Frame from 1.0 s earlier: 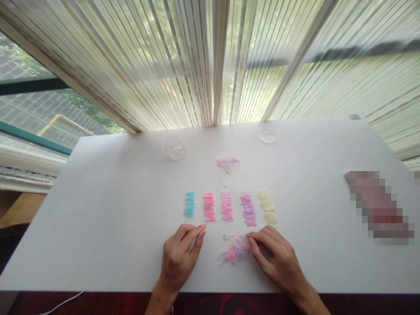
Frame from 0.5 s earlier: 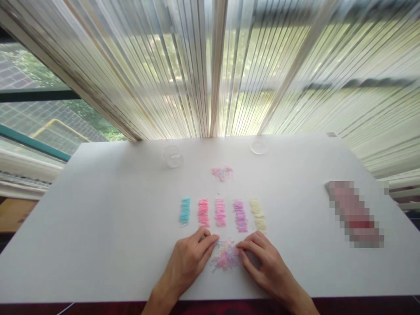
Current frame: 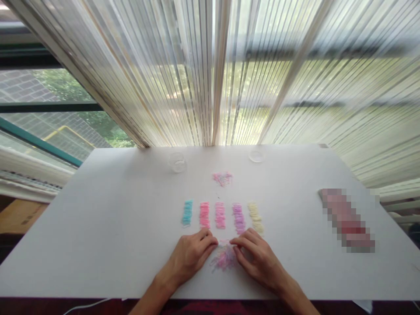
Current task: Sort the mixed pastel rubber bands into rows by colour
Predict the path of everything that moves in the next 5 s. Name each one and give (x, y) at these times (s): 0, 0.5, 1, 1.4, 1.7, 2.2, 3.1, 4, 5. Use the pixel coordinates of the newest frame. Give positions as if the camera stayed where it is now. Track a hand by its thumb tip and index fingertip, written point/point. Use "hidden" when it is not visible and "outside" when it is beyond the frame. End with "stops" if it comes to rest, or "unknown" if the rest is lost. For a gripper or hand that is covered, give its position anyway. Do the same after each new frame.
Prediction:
blue rubber band: hidden (219, 245) (216, 250) (208, 253) (203, 249) (181, 227) (185, 227) hidden hidden
left hand: (215, 244)/(217, 246) (215, 249)/(218, 251) (211, 253)/(215, 255) (202, 254)/(205, 258) (197, 250)/(201, 253) (175, 231)/(179, 228) (190, 239)/(193, 235) (216, 261)/(220, 256) (227, 265)/(229, 249)
right hand: (237, 247)/(230, 247) (225, 249)/(220, 250) (225, 251)/(221, 253) (227, 254)/(220, 253) (228, 251)/(222, 250) (249, 254)/(256, 269) (263, 256)/(266, 264) (237, 259)/(232, 257) (239, 254)/(228, 248)

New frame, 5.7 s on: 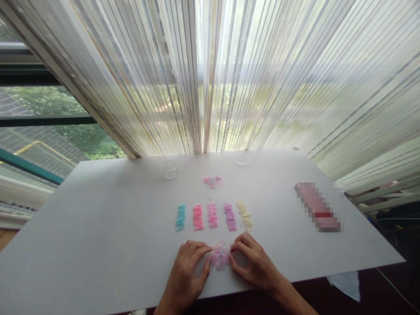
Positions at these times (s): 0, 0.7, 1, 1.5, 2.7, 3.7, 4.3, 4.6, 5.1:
yellow rubber band: hidden hidden hidden (228, 249) (243, 231) (239, 231) (256, 225) (252, 228) (251, 229)
left hand: (208, 258)/(212, 251) (211, 256)/(215, 249) (216, 254)/(218, 245) (223, 256)/(223, 246) (220, 250)/(221, 246) stops
right hand: (233, 255)/(231, 256) (234, 250)/(230, 253) (234, 249)/(230, 252) (233, 248)/(229, 251) (246, 233)/(244, 237) (242, 232)/(240, 236) (259, 225)/(257, 228) (256, 228)/(254, 230) (257, 230)/(254, 231)

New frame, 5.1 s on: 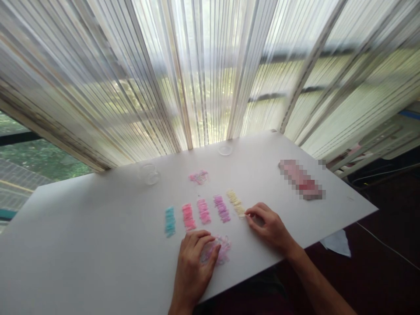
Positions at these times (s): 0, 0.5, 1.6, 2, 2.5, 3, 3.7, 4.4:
purple rubber band: hidden hidden hidden (211, 242) (214, 237) (227, 224) stops
left hand: (215, 245)/(215, 241) (215, 246)/(215, 242) (202, 248)/(207, 244) (208, 245)/(212, 247) (211, 238)/(215, 242) (224, 228)/(225, 230) (204, 241)/(206, 239) (200, 260)/(202, 249)
right hand: (249, 216)/(246, 217) (249, 219)/(244, 223) (232, 240)/(227, 242) (232, 239)/(227, 242) (233, 235)/(229, 238) (235, 229)/(230, 226) (236, 230)/(228, 231) (236, 230)/(227, 228)

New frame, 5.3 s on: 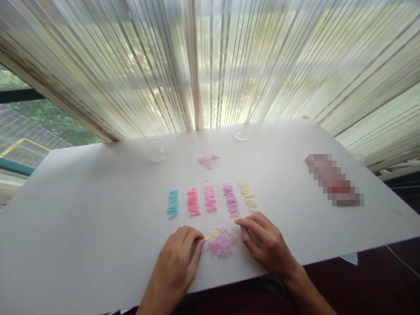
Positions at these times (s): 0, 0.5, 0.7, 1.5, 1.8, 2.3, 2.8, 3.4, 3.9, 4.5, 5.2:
yellow rubber band: hidden hidden (230, 234) (261, 210) (255, 207) (254, 211) (254, 211) hidden hidden hidden hidden
left hand: (200, 240)/(202, 244) (202, 238)/(205, 242) (218, 243)/(222, 248) (227, 239)/(232, 234) (245, 234)/(248, 231) (243, 232)/(245, 226) (239, 236)/(245, 231) (204, 251)/(207, 244) (208, 248)/(214, 245) (207, 250)/(212, 250) (209, 247)/(213, 246)
right hand: (244, 226)/(233, 224) (245, 229)/(238, 229) (236, 247)/(230, 237) (268, 214)/(262, 213) (262, 207)/(256, 205) (261, 219)/(253, 217) (257, 221)/(250, 219) (234, 241)/(227, 239) (231, 245)/(227, 246) (233, 244)/(228, 245) (223, 248)/(218, 249)

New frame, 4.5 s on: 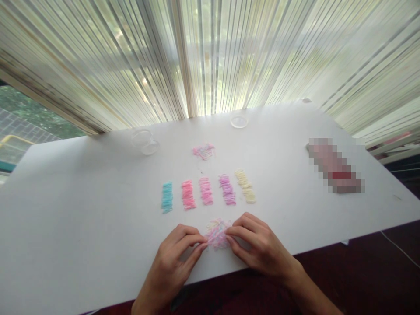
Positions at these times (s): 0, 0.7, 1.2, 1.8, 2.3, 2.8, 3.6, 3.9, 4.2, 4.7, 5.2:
coral pink rubber band: (209, 242) (211, 238) (208, 233) (208, 231) (190, 218) (187, 214) (190, 214) (191, 216) (190, 214) (191, 213) hidden
left hand: (202, 244)/(208, 243) (205, 240)/(209, 240) (203, 238)/(207, 236) (203, 236)/(207, 233) (187, 223)/(186, 216) (184, 221)/(183, 214) (190, 222)/(190, 214) (189, 221)/(191, 219) (189, 219)/(190, 214) (189, 218)/(192, 218) (204, 208)/(205, 208)
right hand: (229, 236)/(225, 237) (219, 242)/(214, 243) (225, 229)/(218, 230) (230, 222)/(224, 225) (210, 215)/(207, 217) (207, 215)/(205, 217) (206, 211)/(204, 215) (199, 213)/(197, 217) (212, 214)/(208, 217) (230, 216)/(226, 219) (231, 216)/(227, 218)

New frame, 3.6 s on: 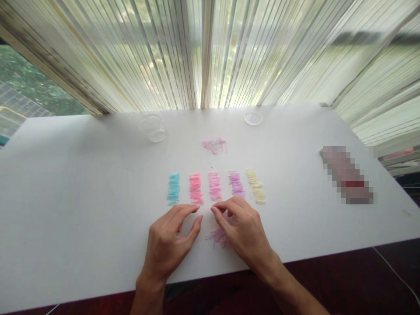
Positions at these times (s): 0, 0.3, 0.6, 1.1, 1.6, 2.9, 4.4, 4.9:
left hand: (197, 216)/(198, 208) (196, 216)/(199, 213) (196, 213)/(197, 208) (196, 212)/(199, 212) (213, 203)/(213, 204) (196, 209)/(193, 209) (194, 211)/(197, 208) (195, 212)/(195, 211)
right hand: (216, 207)/(213, 211) (207, 208)/(205, 212) (222, 211)/(218, 214) (240, 215)/(236, 217) (242, 215)/(237, 216) (238, 215)/(234, 217) stops

